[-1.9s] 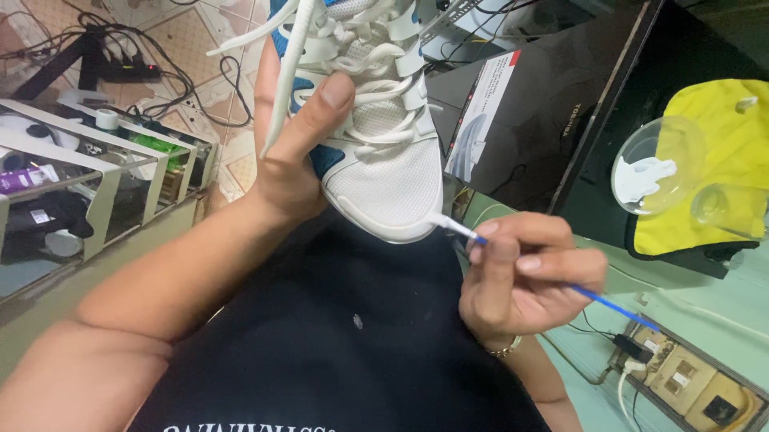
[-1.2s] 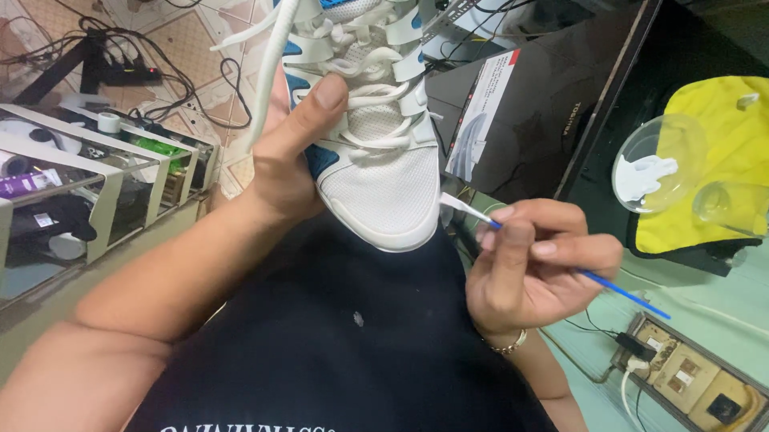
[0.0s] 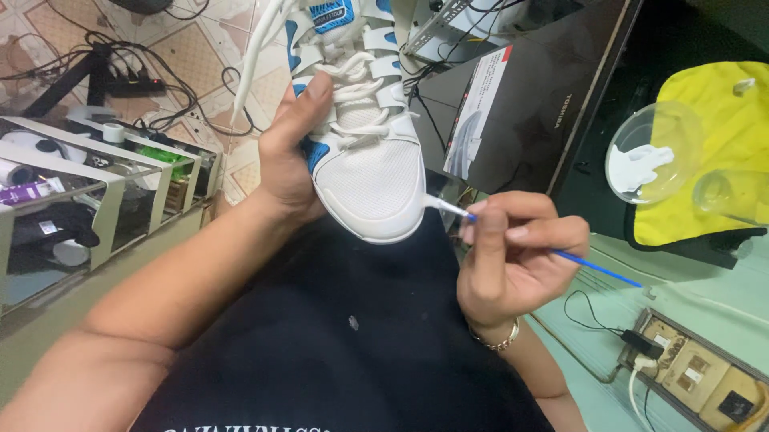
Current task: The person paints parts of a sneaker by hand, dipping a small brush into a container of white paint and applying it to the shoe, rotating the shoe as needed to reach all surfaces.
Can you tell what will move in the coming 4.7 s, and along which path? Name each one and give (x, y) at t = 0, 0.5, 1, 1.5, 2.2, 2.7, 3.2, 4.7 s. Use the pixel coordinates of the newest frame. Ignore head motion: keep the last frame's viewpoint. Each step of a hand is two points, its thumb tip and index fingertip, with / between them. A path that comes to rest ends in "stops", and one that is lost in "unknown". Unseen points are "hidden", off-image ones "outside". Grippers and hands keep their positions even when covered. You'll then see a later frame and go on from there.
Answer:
white and blue sneaker: (351, 86) (354, 86) (365, 86) (373, 90) (368, 89) (364, 93) (364, 94) (354, 98)
small blue paintbrush: (531, 242) (519, 255) (550, 248) (574, 214) (589, 215) (567, 219) (571, 206) (571, 229)
left hand: (315, 80)/(354, 67) (325, 76)/(371, 68) (340, 81)/(373, 73) (351, 89)/(376, 81) (345, 88)/(379, 85) (341, 89)/(382, 85) (340, 90)/(380, 87) (333, 94)/(357, 86)
right hand: (485, 211)/(518, 232) (476, 224)/(517, 239) (503, 214)/(542, 229) (512, 187)/(554, 198) (524, 189)/(566, 203) (507, 199)/(554, 204) (518, 190)/(557, 197) (505, 205)/(549, 211)

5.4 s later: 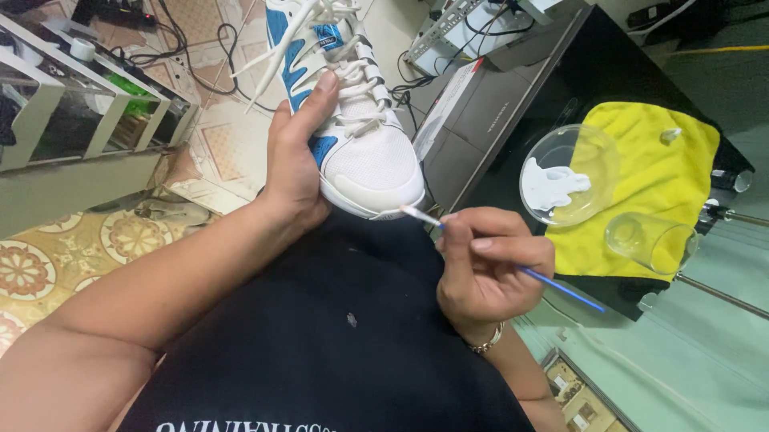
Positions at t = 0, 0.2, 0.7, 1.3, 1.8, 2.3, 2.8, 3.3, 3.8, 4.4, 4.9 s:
small blue paintbrush: (503, 258) (512, 263) (514, 253) (524, 250) (517, 242) (514, 253) (518, 251) (510, 253) (523, 253) stops
left hand: (322, 81)/(338, 82) (321, 82)/(339, 80) (323, 82)/(342, 78) (327, 86)/(338, 78) (333, 92)/(327, 79) (337, 94)/(328, 76) (339, 97)/(319, 64) (342, 101)/(315, 52) (335, 96)/(319, 63) (327, 93)/(322, 79) (327, 90)/(335, 81)
right hand: (457, 221)/(496, 237) (462, 222)/(503, 239) (462, 216)/(502, 233) (466, 211)/(506, 227) (464, 208)/(503, 224) (463, 214)/(505, 233) (464, 212)/(503, 231) (457, 214)/(497, 231) (470, 212)/(509, 233) stops

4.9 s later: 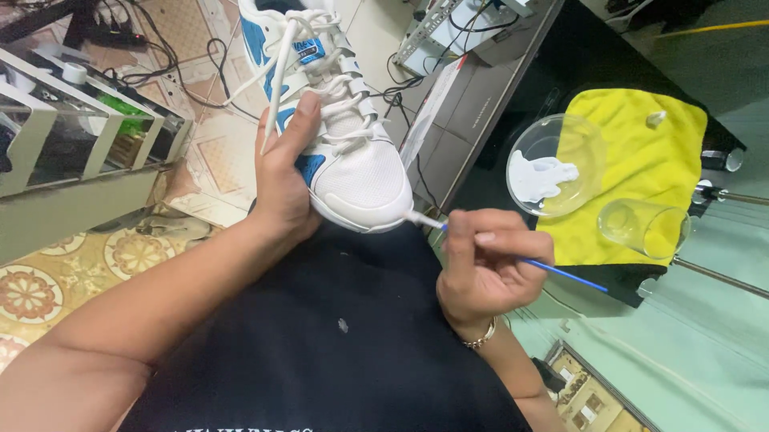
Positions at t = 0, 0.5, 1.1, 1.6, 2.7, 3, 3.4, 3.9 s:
white and blue sneaker: (324, 98) (329, 101) (314, 107) (326, 186) (319, 111) (359, 130) (376, 156) (375, 149)
small blue paintbrush: (506, 252) (511, 236) (524, 216) (469, 147) (598, 380) (617, 370) (579, 306) (568, 297)
left hand: (305, 98)/(315, 89) (309, 99)/(330, 88) (274, 88)/(335, 98) (309, 131)/(336, 150) (272, 119)/(315, 122) (308, 143)/(351, 130) (354, 201)/(371, 165) (349, 198)/(370, 163)
right hand: (454, 214)/(493, 232) (460, 203)/(495, 224) (537, 214)/(529, 195) (393, 198)/(414, 135) outside/(623, 355) (614, 342)/(627, 359) (558, 270)/(575, 284) (545, 260)/(566, 274)

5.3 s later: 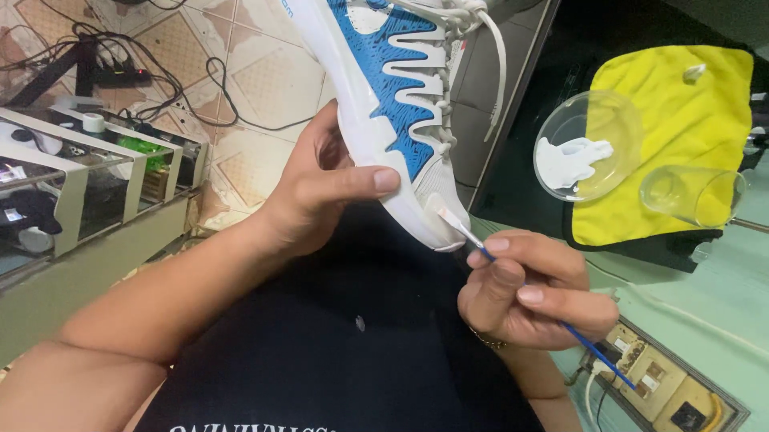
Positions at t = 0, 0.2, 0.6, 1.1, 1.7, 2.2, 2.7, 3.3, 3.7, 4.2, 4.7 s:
white and blue sneaker: (387, 96) (386, 95) (388, 96) (388, 96) (388, 97) (397, 90) (391, 98) (408, 94) (410, 100) stops
small blue paintbrush: (536, 298) (533, 294) (534, 300) (536, 307) (534, 311) (552, 310) (629, 235) (639, 280) (560, 306) stops
left hand: (385, 178)/(395, 102) (383, 181)/(392, 99) (385, 180)/(391, 100) (387, 184)/(391, 94) (391, 187)/(392, 97) (394, 186)/(397, 94) (395, 192)/(401, 126) (417, 194)/(414, 110) (421, 203)/(417, 101) (415, 204)/(406, 96) (417, 206)/(408, 94)
right hand: (499, 255)/(547, 276) (494, 252)/(544, 276) (492, 260)/(543, 281) (487, 263)/(540, 282) (487, 272)/(540, 290) (512, 282)/(558, 296) (609, 196)/(625, 219) (628, 239)/(650, 271) (521, 274)/(568, 293) (526, 277)/(569, 295) (515, 276)/(561, 293)

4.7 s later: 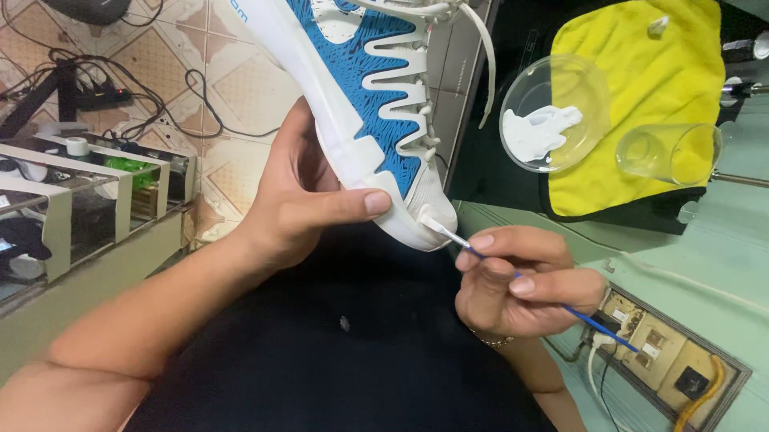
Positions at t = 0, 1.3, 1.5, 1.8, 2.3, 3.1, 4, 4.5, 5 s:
white and blue sneaker: (358, 94) (358, 100) (356, 99) (356, 101) (350, 96) (348, 94) (347, 92) (342, 99) (345, 98)
left hand: (376, 200)/(360, 87) (378, 206)/(361, 88) (377, 206)/(360, 87) (379, 209)/(360, 88) (372, 206)/(358, 90) (368, 201)/(361, 100) (359, 190)/(366, 100) (355, 188)/(361, 105) (352, 187)/(362, 109)
right hand: (487, 260)/(535, 272) (497, 252)/(541, 260) (497, 256)/(543, 266) (501, 257)/(546, 266) (508, 247)/(552, 263) (487, 261)/(537, 276) (478, 267)/(529, 279) (476, 256)/(526, 273) (478, 257)/(527, 274)

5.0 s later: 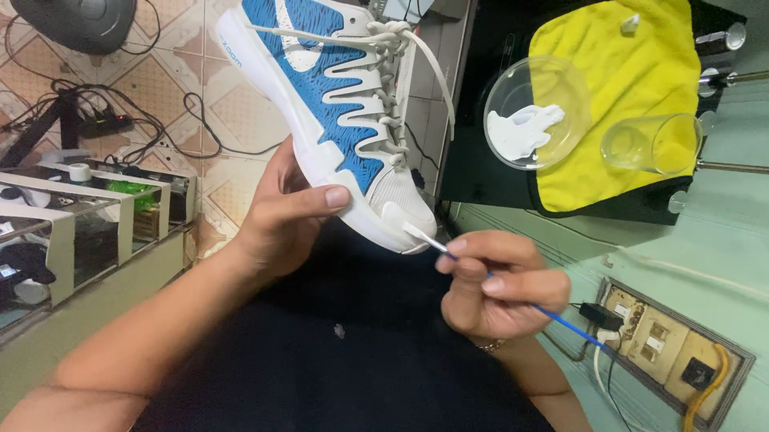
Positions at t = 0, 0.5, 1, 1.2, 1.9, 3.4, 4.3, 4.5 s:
white and blue sneaker: (330, 113) (333, 117) (331, 117) (330, 119) (326, 114) (331, 104) (372, 136) (364, 129)
small blue paintbrush: (507, 288) (514, 278) (510, 275) (518, 280) (519, 283) (526, 259) (594, 179) (630, 200)
left hand: (338, 194)/(349, 123) (340, 192)/(351, 128) (334, 197)/(348, 129) (333, 201)/(347, 125) (335, 195)/(343, 119) (322, 171)/(345, 135) (321, 128)/(369, 119) (309, 106)/(366, 110)
right hand: (461, 257)/(508, 271) (468, 243)/(508, 258) (464, 243)/(509, 257) (477, 246)/(517, 260) (481, 253)/(523, 267) (485, 236)/(525, 246) (562, 145)/(586, 156) (607, 159)/(626, 176)

